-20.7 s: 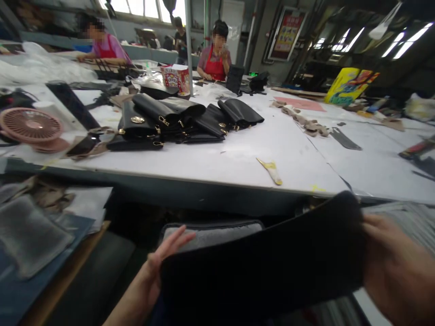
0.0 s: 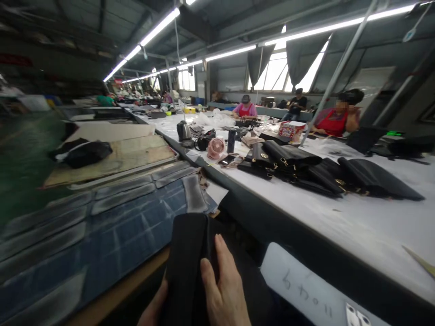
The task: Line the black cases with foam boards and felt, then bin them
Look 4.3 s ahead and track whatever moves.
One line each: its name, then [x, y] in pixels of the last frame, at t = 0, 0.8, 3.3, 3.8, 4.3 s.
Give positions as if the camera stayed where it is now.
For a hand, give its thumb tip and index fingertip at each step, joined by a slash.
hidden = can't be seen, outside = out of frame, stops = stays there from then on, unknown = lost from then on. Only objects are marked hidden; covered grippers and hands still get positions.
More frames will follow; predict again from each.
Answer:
black case with grey inner base: [238, 267] [224, 269] hidden hidden [182, 259]
long black felt panel: [187, 267] [225, 277] hidden hidden [187, 264]
left hand: [167, 271]/[174, 263] [212, 257]/[208, 247] unknown
right hand: [208, 256]/[217, 234] [243, 247]/[242, 246] unknown

